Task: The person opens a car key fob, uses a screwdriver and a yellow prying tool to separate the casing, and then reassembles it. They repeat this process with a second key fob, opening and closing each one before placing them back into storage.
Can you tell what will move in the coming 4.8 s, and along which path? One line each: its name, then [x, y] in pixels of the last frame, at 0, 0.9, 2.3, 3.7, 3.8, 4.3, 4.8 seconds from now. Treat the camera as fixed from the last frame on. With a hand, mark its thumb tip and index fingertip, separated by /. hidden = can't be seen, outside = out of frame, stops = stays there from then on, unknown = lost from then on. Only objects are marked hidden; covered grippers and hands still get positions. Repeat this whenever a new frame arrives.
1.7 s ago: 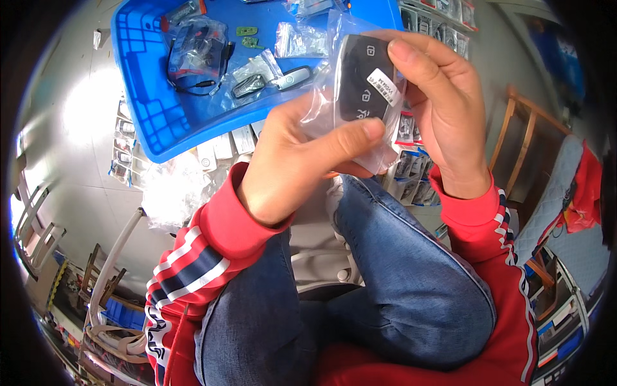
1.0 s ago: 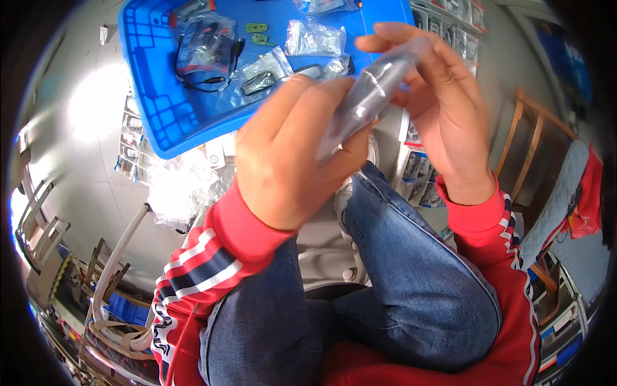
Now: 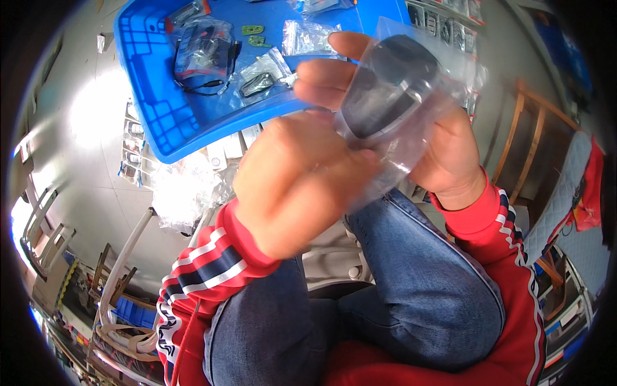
black and silver car key fob: [388, 89] [402, 96] outside outside outside outside outside
clear plastic bag with white label: [400, 106] [387, 106] outside outside outside outside outside
left hand: [354, 166]/[356, 151] [353, 121]/[350, 120] outside outside outside outside outside
right hand: [428, 57]/[332, 32] [423, 60]/[393, 48] outside outside/[379, 382] outside outside outside

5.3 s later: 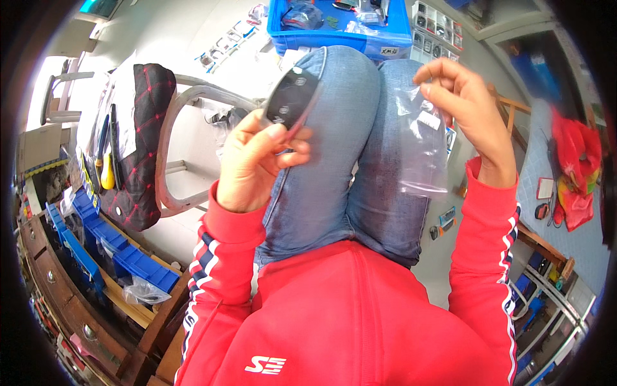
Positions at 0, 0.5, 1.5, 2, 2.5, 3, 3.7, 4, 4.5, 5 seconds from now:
black and silver car key fob: [290, 101] [309, 95] [398, 142] [394, 148] [400, 167] [396, 177] [395, 138] [387, 137] [407, 165] [408, 158]
clear plastic bag with white label: [422, 142] [392, 100] [392, 81] stops
left hand: [272, 127]/[288, 112] [292, 118]/[302, 106] [390, 185]/[380, 119] [385, 177]/[387, 133] [397, 195]/[395, 143] [385, 199]/[378, 152] [375, 158]/[366, 122] [369, 150]/[365, 122] [379, 184]/[386, 149] [394, 198]/[376, 112]
right hand: [426, 86]/[421, 86] [386, 48]/[388, 40] [450, 143]/[422, 91] [446, 151]/[413, 96] [433, 182]/[393, 107] [411, 198]/[393, 145] [426, 156]/[411, 134] [427, 161]/[403, 139] [459, 182]/[429, 100] [459, 180]/[442, 96]

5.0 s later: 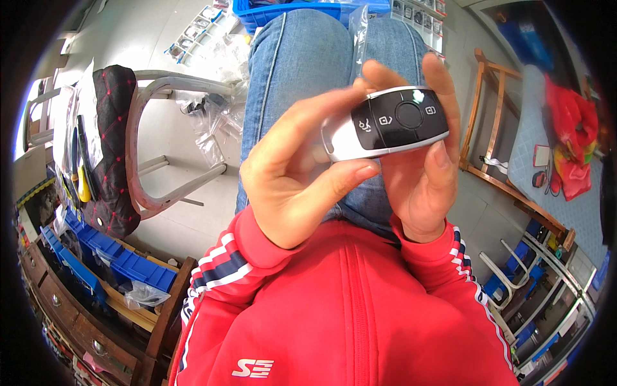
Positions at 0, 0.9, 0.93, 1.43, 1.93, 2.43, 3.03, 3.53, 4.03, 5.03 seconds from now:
black and silver car key fob: [388, 124] [370, 133] [371, 134] [375, 125] [379, 129] [393, 131] [394, 128] [396, 131] [368, 115] [344, 109]
left hand: [375, 173]/[341, 72] [322, 140]/[329, 117] [321, 140]/[329, 117] [335, 140]/[334, 97] [370, 168]/[361, 111] [396, 179]/[392, 117] [342, 128]/[403, 151] [316, 111]/[392, 130] [336, 120]/[358, 111] [303, 93]/[321, 38]
right hand: [454, 149]/[424, 51] [397, 160]/[407, 72] [398, 161]/[407, 71] [407, 155]/[414, 65] [383, 149]/[397, 93] [447, 107]/[392, 63] [441, 104]/[402, 88] [457, 120]/[426, 96] [422, 120]/[413, 108] [412, 116]/[360, 139]

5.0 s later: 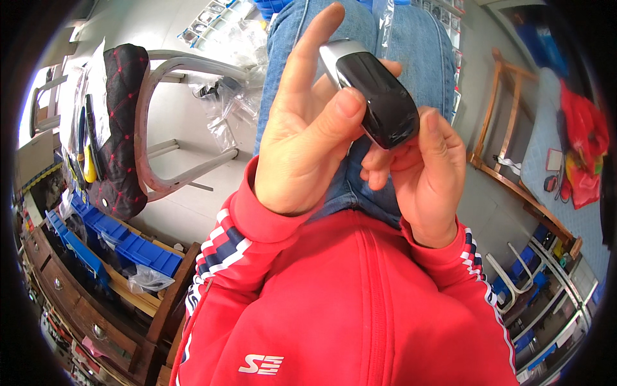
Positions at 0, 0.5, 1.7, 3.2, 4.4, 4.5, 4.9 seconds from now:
black and silver car key fob: [371, 94] [371, 92] [264, 103] [162, 123] [383, 126] [382, 128] [373, 137]
blue-handled screwdriver: [81, 129] [81, 129] [81, 129] [68, 71] [460, 135] [458, 136] [445, 139]
left hand: [334, 70]/[347, 20] [292, 57]/[350, 22] [278, 111]/[265, 82] [176, 104]/[161, 112] [402, 149]/[389, 132] [402, 150]/[388, 133] [385, 141]/[373, 130]
right hand: [439, 107]/[385, 126] [439, 105]/[375, 123] [275, 79]/[269, 70] unknown

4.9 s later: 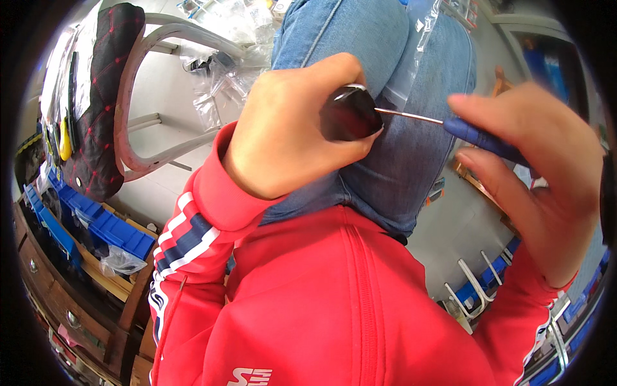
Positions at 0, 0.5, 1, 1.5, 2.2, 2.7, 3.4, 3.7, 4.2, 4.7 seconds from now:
black and silver car key fob: [351, 114] [355, 104] [341, 105] [343, 100] [330, 80] [334, 101] [126, 99] [79, 153] [77, 134] [68, 126]
blue-handled screwdriver: [465, 130] [458, 114] [457, 113] [466, 106] [483, 83] [478, 113] outside [65, 73] [63, 62] [58, 84]
left hand: [369, 123]/[350, 101] [366, 118]/[347, 94] [364, 136]/[341, 110] [369, 130]/[336, 104] [354, 109]/[324, 75] [365, 142]/[343, 97] [153, 81]/[132, 94] [90, 122]/[82, 138] [82, 113]/[70, 126] [73, 115]/[61, 120]
right hand: [481, 149]/[472, 105] [475, 141]/[461, 99] [482, 141]/[464, 95] [478, 134]/[467, 93] [480, 123]/[470, 73] [501, 144]/[483, 88] outside [74, 63]/[69, 59] [72, 52]/[62, 58] [68, 67]/[54, 73]

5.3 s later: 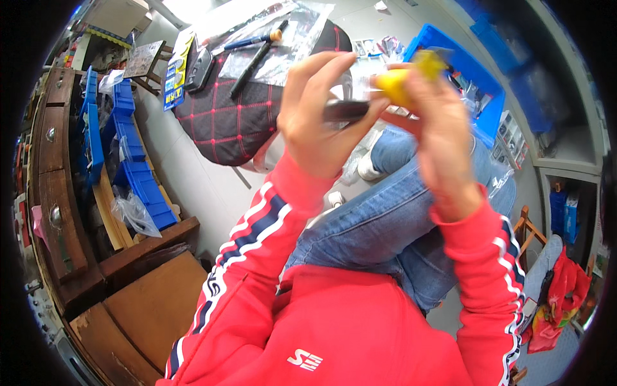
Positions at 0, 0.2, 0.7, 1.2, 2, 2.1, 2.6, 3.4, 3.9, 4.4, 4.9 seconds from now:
black and silver car key fob: [345, 112] [424, 160] [429, 200] [452, 235] [450, 237] [450, 235] [451, 238] [457, 238] [462, 235] [478, 230] [470, 230]
yellow prying tool: [407, 79] [504, 165] [507, 249] [506, 253] [501, 251] [501, 249] [500, 256] [505, 252] [510, 249] [516, 243] [517, 225]
left hand: [374, 107]/[355, 64] [429, 147]/[439, 120] [444, 211]/[436, 199] [458, 249]/[457, 233] [451, 249]/[455, 229] [452, 249]/[456, 229] [451, 253]/[453, 233] [459, 253]/[460, 233] [465, 252]/[466, 232] [496, 253]/[469, 235] [478, 136]/[482, 234]
right hand: [419, 79]/[395, 77] [511, 156]/[491, 145] [493, 252]/[506, 231] [495, 250]/[503, 240] [487, 255]/[494, 247] [489, 252]/[496, 245] [486, 257]/[494, 246] [491, 255]/[498, 243] [497, 253]/[501, 243] [506, 238]/[507, 235] [512, 220]/[508, 226]

